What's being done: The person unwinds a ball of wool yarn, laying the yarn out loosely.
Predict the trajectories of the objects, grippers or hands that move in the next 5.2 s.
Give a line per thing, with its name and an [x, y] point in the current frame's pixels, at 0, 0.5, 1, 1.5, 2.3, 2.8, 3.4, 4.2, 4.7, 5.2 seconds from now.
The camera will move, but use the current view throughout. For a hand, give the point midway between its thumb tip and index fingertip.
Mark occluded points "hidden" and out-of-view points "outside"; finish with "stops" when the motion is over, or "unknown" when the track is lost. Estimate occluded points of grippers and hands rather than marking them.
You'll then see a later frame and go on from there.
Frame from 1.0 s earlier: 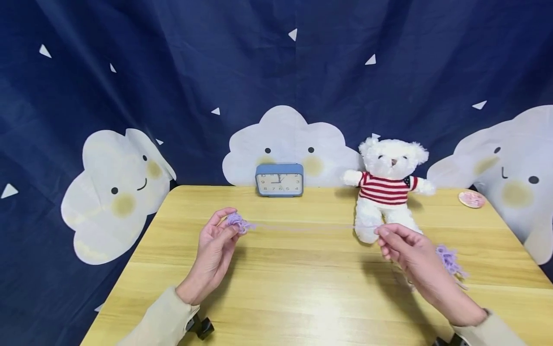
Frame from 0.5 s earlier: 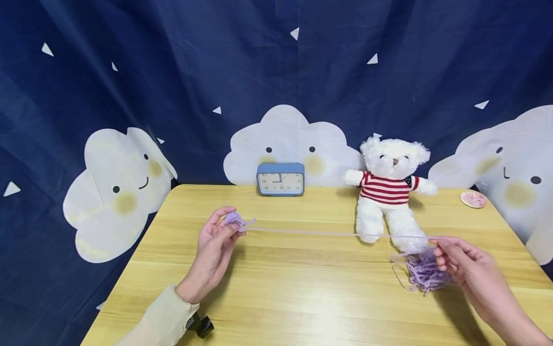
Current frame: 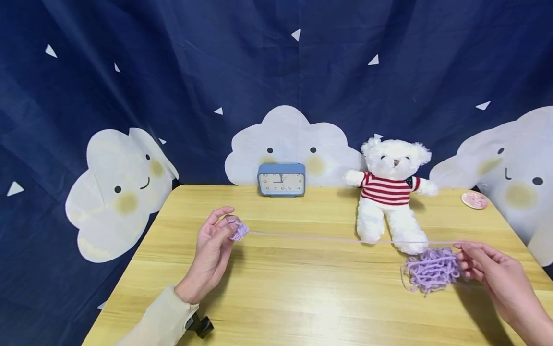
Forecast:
purple wool yarn: [238, 229] [240, 228] [246, 228] [255, 225] [255, 225] [250, 227] [242, 228] [237, 224] [236, 227] [240, 227]
left hand: [233, 218] [235, 219] [241, 221] [251, 225] [252, 222] [246, 224] [238, 224] [238, 221] stops
right hand: [462, 247] [453, 250] [431, 235] [347, 236] [292, 247] [323, 245] [381, 238] [459, 249] [465, 257] [456, 253]

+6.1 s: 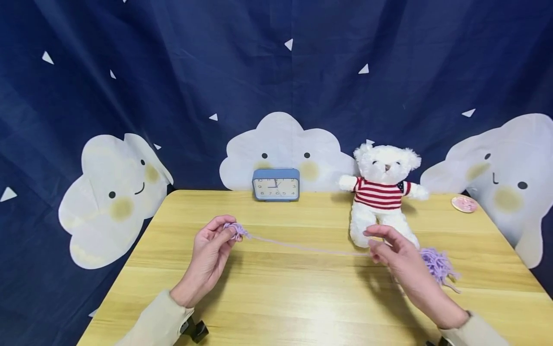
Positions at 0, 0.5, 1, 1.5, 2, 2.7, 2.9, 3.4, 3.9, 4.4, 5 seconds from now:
purple wool yarn: [236, 231] [240, 231] [240, 230] [231, 230] [226, 230] [225, 230] [224, 229] [227, 230] [234, 231] [237, 231] [241, 231]
right hand: [365, 238] [307, 246] [301, 253] [332, 244] [372, 243] [437, 252] [447, 251] [450, 256] [449, 240] [403, 235] [325, 240]

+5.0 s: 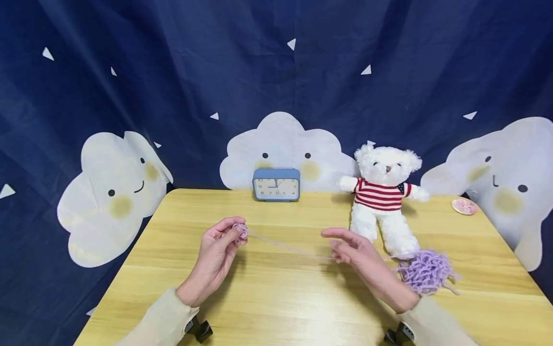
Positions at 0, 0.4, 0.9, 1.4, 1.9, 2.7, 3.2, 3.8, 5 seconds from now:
purple wool yarn: [241, 231] [241, 230] [241, 229] [241, 231] [236, 229] [257, 233] [272, 233] [299, 238] [323, 248]
left hand: [242, 224] [242, 223] [241, 224] [239, 224] [231, 225] [251, 231] [269, 233] [290, 236] [317, 248]
right hand: [326, 241] [291, 251] [299, 251] [336, 242] [374, 244] [431, 253] [453, 252] [432, 246] [387, 261]

